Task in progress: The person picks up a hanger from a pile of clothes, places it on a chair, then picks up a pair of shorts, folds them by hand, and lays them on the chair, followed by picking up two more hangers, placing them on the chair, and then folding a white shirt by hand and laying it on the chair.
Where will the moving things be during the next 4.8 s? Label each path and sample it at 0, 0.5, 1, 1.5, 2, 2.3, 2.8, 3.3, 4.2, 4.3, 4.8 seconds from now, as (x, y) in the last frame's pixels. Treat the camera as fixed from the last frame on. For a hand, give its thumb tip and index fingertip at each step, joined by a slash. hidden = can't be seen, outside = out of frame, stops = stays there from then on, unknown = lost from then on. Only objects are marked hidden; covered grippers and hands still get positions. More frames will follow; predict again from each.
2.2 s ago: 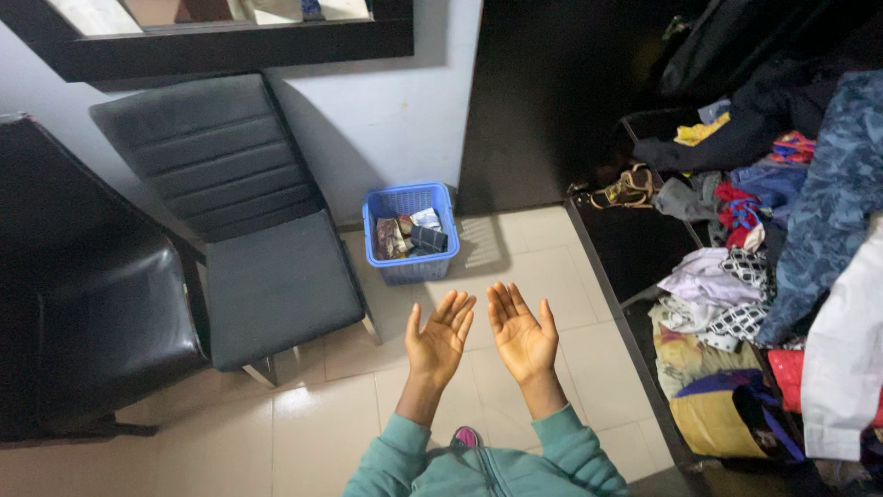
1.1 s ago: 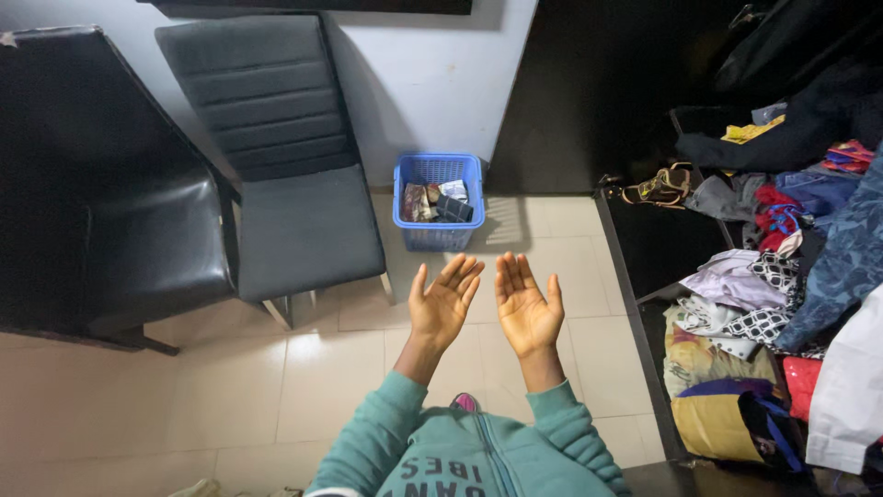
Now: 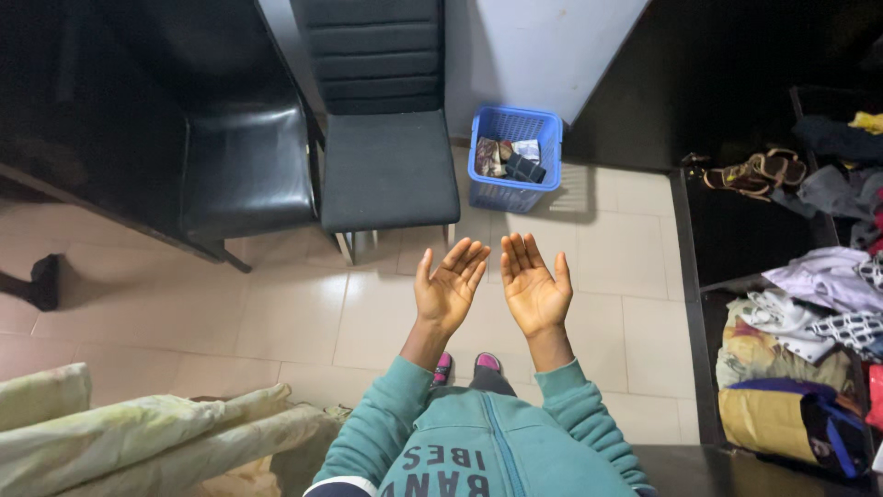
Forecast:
left hand: (428, 251)/(468, 241) (472, 212)/(508, 198) (490, 175)/(521, 161) (433, 69)/(462, 59) (385, 39)/(408, 29) (388, 0)/outside (405, 0)/outside (405, 9)/(416, 12) (413, 11)/(425, 15) (413, 11)/(425, 16) (404, 3)/(418, 5)
right hand: (563, 251)/(527, 236) (611, 197)/(577, 186) (628, 144)/(599, 138) (552, 48)/(529, 43) (497, 13)/(481, 11) outside outside (427, 9)/(443, 17) (432, 1)/(446, 6) (435, 7)/(452, 13) (438, 10)/outside

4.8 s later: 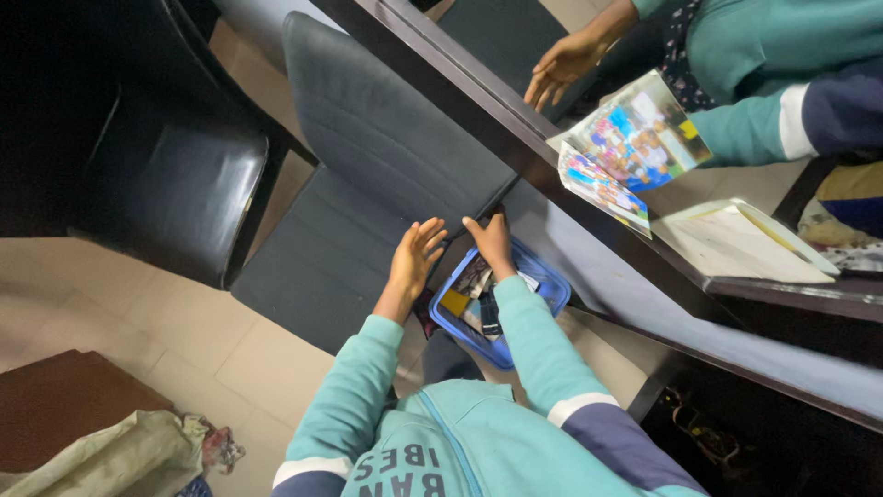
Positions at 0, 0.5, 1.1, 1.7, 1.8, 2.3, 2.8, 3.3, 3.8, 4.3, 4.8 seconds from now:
left hand: (415, 225)/(437, 220) (378, 283)/(410, 281) (408, 411)/(436, 420) outside outside outside outside outside outside outside outside
right hand: (466, 219)/(486, 205) (477, 298)/(469, 292) (498, 463)/(490, 449) outside outside outside outside outside outside outside outside

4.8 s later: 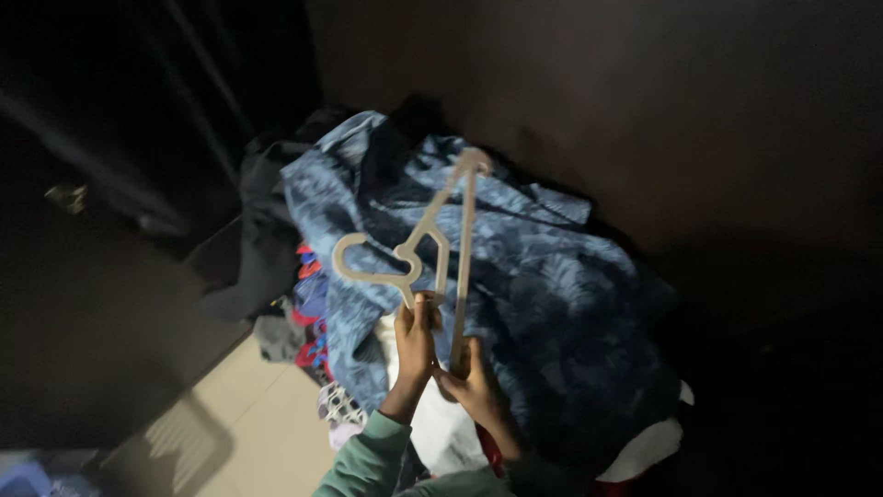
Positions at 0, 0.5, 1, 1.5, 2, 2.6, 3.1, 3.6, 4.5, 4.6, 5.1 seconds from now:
beige plastic hanger: (439, 255) (324, 354) (171, 482) outside outside outside outside outside outside outside outside
left hand: (419, 296)/(434, 298) (292, 420)/(321, 424) outside outside outside unknown
right hand: (436, 371)/(452, 347) (354, 404)/(352, 415) outside outside outside outside unknown

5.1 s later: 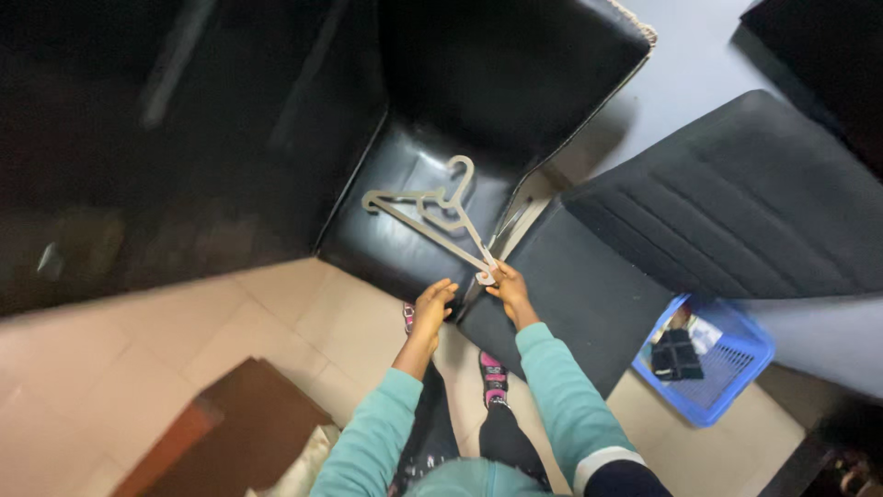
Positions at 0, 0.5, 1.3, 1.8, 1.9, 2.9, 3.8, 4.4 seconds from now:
left hand: (446, 290)/(448, 281) (423, 271)/(422, 266) (420, 279)/(434, 280) (446, 315)/(460, 317) (457, 325)/(471, 328) outside outside outside
right hand: (490, 264)/(484, 258) (487, 239)/(489, 231) (483, 295)/(475, 288) (505, 341)/(496, 331) (520, 358)/(510, 349) outside outside outside

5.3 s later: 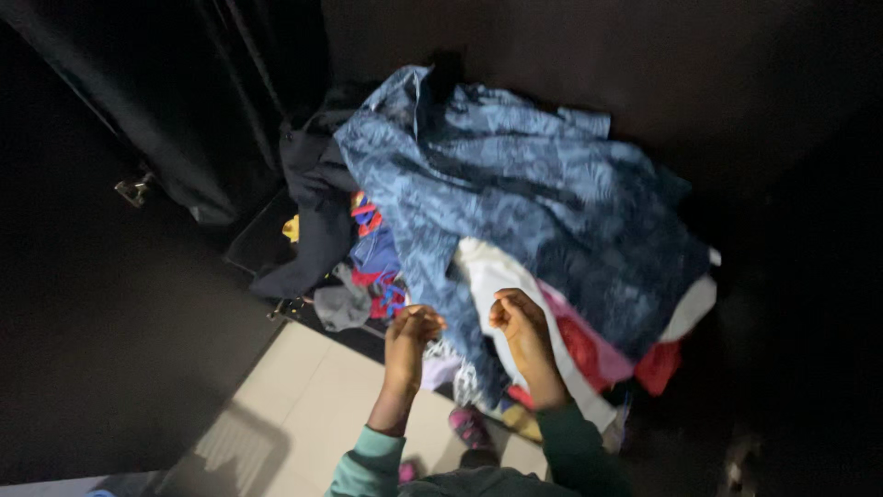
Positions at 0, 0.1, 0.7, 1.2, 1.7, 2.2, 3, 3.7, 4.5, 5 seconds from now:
blue leaf-patterned garment: (524, 207) (524, 207) (514, 211) (493, 259) (459, 293) (439, 336) outside outside outside outside
left hand: (419, 311)/(429, 311) (424, 288)/(435, 289) (434, 276)/(416, 271) (410, 295)/(409, 287) (369, 345)/(362, 340) (375, 401)/(359, 390) outside outside outside outside
right hand: (508, 300)/(499, 297) (509, 266)/(501, 265) (483, 259)/(488, 251) (507, 281)/(509, 254) (489, 292)/(485, 284) (410, 447)/(396, 450) outside outside outside outside

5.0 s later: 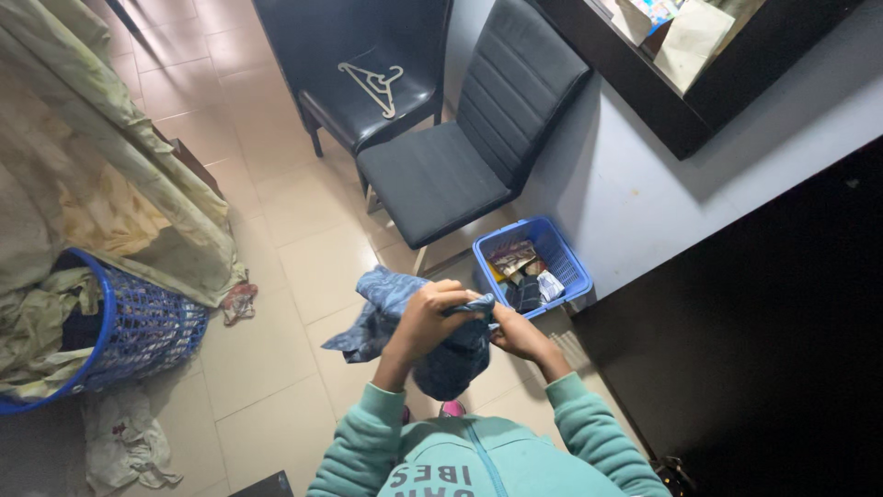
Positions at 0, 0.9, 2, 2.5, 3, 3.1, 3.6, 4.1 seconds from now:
blue leaf-patterned garment: (428, 329) (423, 335) (454, 318) (459, 334) (463, 307) (456, 314) (414, 341) (414, 341)
left hand: (476, 315)/(474, 301) (365, 304)/(359, 299) (382, 283)/(375, 281) (452, 292)/(446, 290) (431, 301)/(450, 274) (419, 286)/(437, 274) (357, 334)/(367, 328) (386, 397)/(396, 394)
right hand: (486, 333)/(472, 291) (491, 294)/(493, 293) (508, 269)/(520, 273) (463, 290)/(470, 291) (471, 307)/(460, 295) (474, 304)/(461, 273) (491, 324)/(485, 315) (467, 384)/(461, 381)

